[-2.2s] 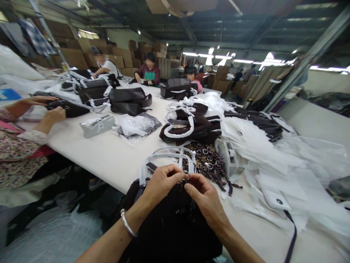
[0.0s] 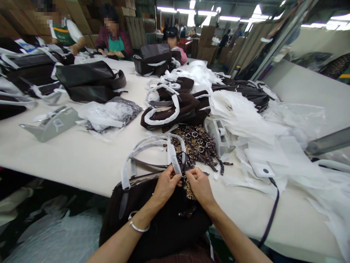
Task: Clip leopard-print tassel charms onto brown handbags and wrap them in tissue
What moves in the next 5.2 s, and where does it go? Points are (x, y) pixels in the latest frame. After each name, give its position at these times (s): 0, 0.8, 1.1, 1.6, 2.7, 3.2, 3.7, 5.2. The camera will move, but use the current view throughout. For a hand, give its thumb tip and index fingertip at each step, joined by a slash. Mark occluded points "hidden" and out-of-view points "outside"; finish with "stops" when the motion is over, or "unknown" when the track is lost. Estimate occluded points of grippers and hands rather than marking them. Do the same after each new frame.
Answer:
leopard-print tassel charm: (189, 191) (189, 193) (186, 194) (178, 192) hidden (172, 199) hidden (171, 197)
left hand: (183, 174)/(182, 172) (182, 174)/(180, 172) (182, 174)/(181, 172) (178, 176)/(175, 176) unknown
right hand: (186, 171)/(187, 177) (188, 172)/(189, 175) (184, 173)/(186, 179) (185, 190)/(186, 181) unknown

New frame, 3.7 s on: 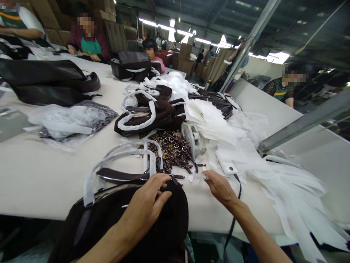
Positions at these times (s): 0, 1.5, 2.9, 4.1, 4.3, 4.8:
leopard-print tassel charm: hidden (140, 204) (140, 204) (148, 200) (147, 196) (147, 197)
dark brown handbag with wrapped handles: (125, 226) (125, 226) (125, 226) (131, 225) stops
left hand: (168, 190)/(172, 177) (166, 206)/(169, 221) (162, 209)/(166, 221) (158, 184)/(156, 182) (156, 177)/(157, 173) (155, 175)/(157, 173)
right hand: (206, 178)/(201, 175) (167, 191)/(160, 190) (168, 185)/(167, 181) (166, 176)/(164, 179) (166, 173)/(164, 177) (164, 172)/(162, 176)

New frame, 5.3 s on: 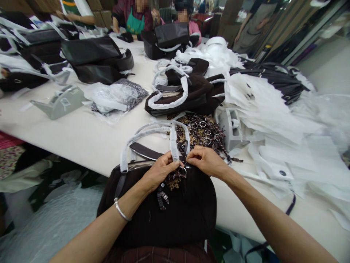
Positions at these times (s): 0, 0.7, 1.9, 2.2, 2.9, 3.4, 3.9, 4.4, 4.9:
leopard-print tassel charm: (173, 182) (173, 181) (172, 181) (172, 181) (174, 188) (177, 186) (176, 189) stops
left hand: (183, 161)/(184, 161) (182, 161)/(183, 158) (182, 160)/(183, 157) (182, 161)/(183, 157) (180, 174)/(179, 174) (179, 170)/(177, 174) (183, 170)/(182, 179) (183, 170)/(181, 177) (179, 179)/(175, 180)
right hand: (191, 160)/(188, 163) (188, 159)/(187, 162) (190, 158)/(188, 163) (188, 159)/(186, 165) (188, 164)/(187, 169) (187, 164)/(185, 168) (187, 167)/(182, 165) (187, 171)/(187, 172) (190, 174)/(190, 177)

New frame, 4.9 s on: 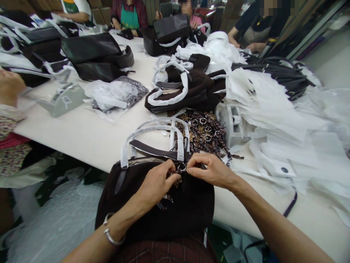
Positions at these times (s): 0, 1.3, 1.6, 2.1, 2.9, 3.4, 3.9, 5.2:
left hand: (179, 175)/(174, 175) (179, 171)/(177, 174) (175, 168)/(174, 174) (179, 176)/(178, 173) (177, 171)/(173, 175) (177, 172)/(174, 174) (177, 173)/(174, 174) (179, 167)/(178, 173)
right hand: (189, 170)/(189, 173) (183, 172)/(182, 177) (180, 173)/(178, 171) (183, 175)/(178, 172) (184, 175)/(183, 179) (184, 174)/(182, 178) (184, 173)/(182, 178) (185, 171)/(182, 167)

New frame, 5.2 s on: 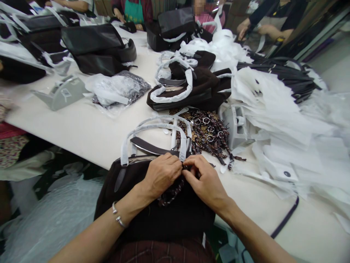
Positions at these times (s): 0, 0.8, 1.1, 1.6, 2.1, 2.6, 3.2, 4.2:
left hand: (181, 168)/(179, 173) (184, 159)/(184, 163) (186, 157)/(188, 163) (185, 160)/(187, 167) (184, 160)/(187, 168) (179, 163)/(177, 165) (181, 162)/(181, 167) (181, 160)/(180, 166)
right hand: (186, 171)/(184, 168) (201, 142)/(192, 141) (192, 153)/(183, 140) (192, 158)/(193, 147) (185, 158)/(183, 157) (185, 163)/(186, 161) (184, 164)/(182, 165) (183, 162)/(183, 165)

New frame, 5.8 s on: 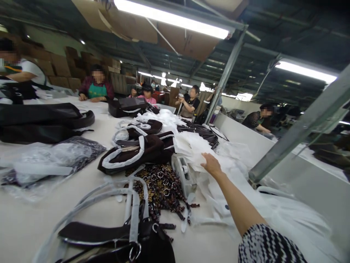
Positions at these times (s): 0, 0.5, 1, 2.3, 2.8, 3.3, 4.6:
white tissue sheet: (198, 151) (197, 153) (209, 163) hidden outside outside outside
right hand: (203, 163)/(202, 154) (200, 158)/(199, 159) (211, 139)/(210, 139) outside outside outside outside

